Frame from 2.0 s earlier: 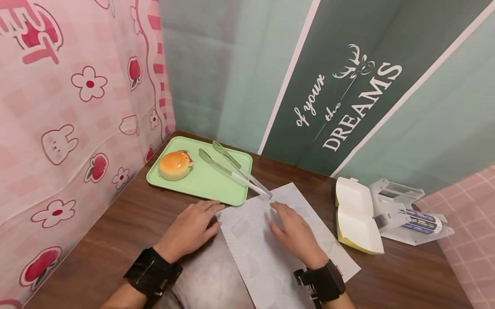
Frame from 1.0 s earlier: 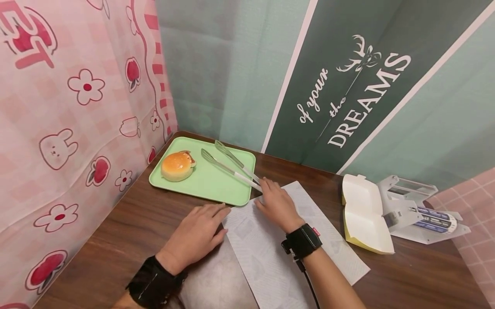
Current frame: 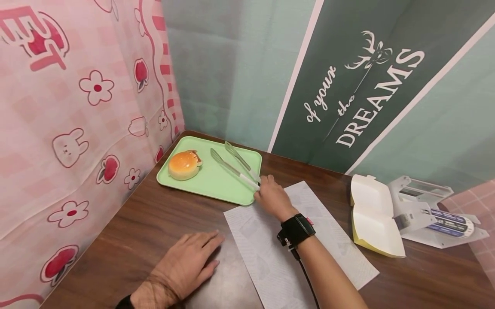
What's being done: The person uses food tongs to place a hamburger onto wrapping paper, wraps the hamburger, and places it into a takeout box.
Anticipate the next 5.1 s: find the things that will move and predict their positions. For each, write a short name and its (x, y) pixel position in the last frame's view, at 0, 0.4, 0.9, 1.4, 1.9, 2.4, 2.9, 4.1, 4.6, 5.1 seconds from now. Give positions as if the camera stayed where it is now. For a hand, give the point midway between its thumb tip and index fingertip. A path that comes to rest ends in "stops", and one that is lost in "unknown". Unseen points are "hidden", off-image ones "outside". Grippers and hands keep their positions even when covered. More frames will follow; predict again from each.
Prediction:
food tongs: (241, 168) (241, 172) (237, 176) (228, 178) (221, 181) (221, 182) (236, 183) (358, 261) (380, 294) (382, 302)
hamburger: (185, 165) (185, 165) (185, 165) (185, 165) (181, 162) (182, 162) (195, 159) (302, 200) (320, 228) (319, 235)
left hand: (225, 252) (221, 247) (218, 244) (217, 243) (217, 242) (218, 243) (219, 242) (228, 242) (232, 243) (233, 244)
right hand: (265, 187) (268, 188) (271, 188) (263, 189) (250, 187) (250, 191) (265, 199) (384, 297) outside outside

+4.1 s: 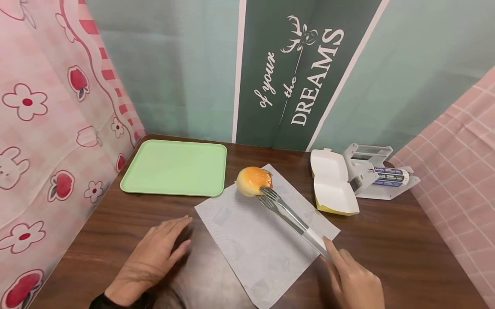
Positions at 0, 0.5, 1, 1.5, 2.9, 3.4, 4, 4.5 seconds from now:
food tongs: (297, 224) (316, 247) (316, 253) (323, 258) (266, 214) (251, 197) (234, 182) (218, 178)
hamburger: (253, 181) (270, 203) (270, 209) stops
left hand: (194, 233) (197, 233) (198, 233) (197, 236) (203, 226) (203, 230) stops
right hand: (331, 251) (353, 278) (356, 286) (361, 284) (299, 238) (283, 217) (262, 197) (245, 192)

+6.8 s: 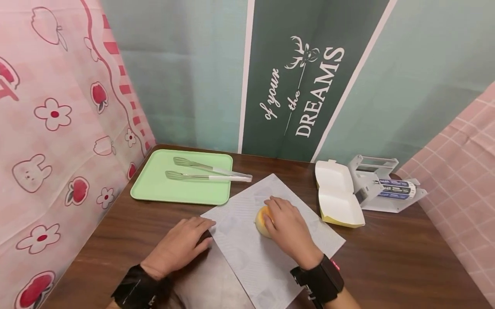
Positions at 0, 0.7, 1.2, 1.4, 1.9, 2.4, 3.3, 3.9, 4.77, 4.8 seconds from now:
left hand: (217, 234) (246, 211) (250, 200) (251, 198) (255, 195) (255, 191) (260, 196) (266, 206) (251, 206) (251, 206)
right hand: (270, 211) (287, 232) (289, 237) (286, 238) (288, 241) (288, 242) (289, 241) (287, 244) (282, 246) (282, 246)

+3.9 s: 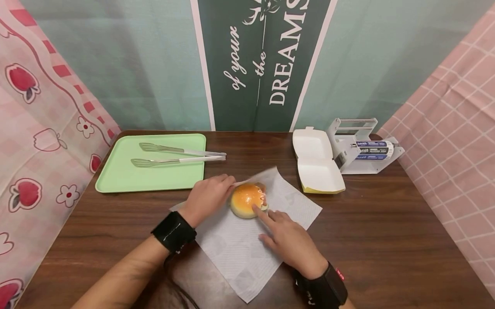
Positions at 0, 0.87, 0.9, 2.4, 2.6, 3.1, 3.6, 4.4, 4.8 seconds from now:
newsprint-patterned wrapping paper: (247, 221) (240, 225) (241, 225) (239, 228) (239, 228) (236, 225) (235, 227) (222, 225) (223, 225)
left hand: (237, 188) (221, 190) (221, 190) (230, 199) (236, 202) (238, 209) (238, 218) (235, 212) (230, 210)
right hand: (261, 224) (255, 226) (255, 226) (259, 221) (259, 221) (258, 210) (262, 228) (257, 265) (250, 278)

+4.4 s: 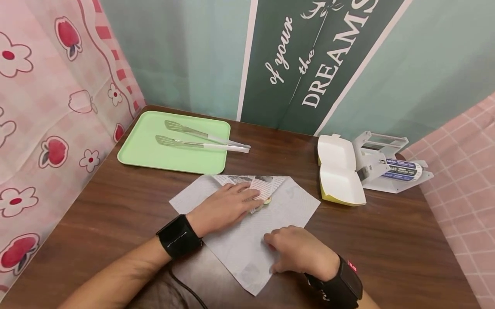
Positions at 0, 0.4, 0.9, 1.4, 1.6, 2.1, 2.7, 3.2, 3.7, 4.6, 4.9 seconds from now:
newsprint-patterned wrapping paper: (247, 220) (246, 219) (245, 217) (246, 211) (246, 212) (247, 207) (247, 203) (247, 204) (247, 201) (248, 196) (246, 196)
left hand: (262, 209) (257, 206) (255, 207) (261, 206) (263, 211) (258, 206) (256, 197) (257, 196) (258, 185) (240, 196) (241, 198)
right hand: (278, 264) (270, 275) (262, 269) (267, 229) (267, 222) (266, 220) (265, 209) (261, 214) (258, 217) (257, 214) (252, 210)

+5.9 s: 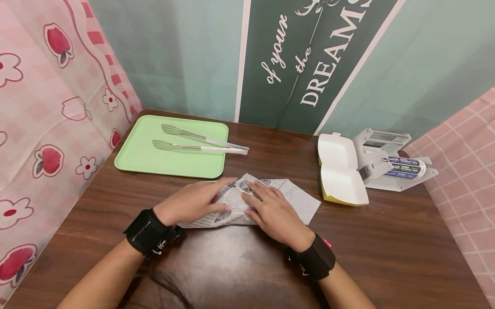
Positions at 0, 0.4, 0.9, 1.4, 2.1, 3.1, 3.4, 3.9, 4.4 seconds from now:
newsprint-patterned wrapping paper: (241, 203) (242, 202) (244, 203) (245, 202) (246, 202) (248, 204) stops
left hand: (237, 197) (247, 201) (255, 211) (254, 212) (255, 211) (256, 205) (261, 209) stops
right hand: (247, 205) (252, 200) (273, 196) (311, 203) (312, 203) (316, 196) (314, 194) (315, 189) (306, 187)

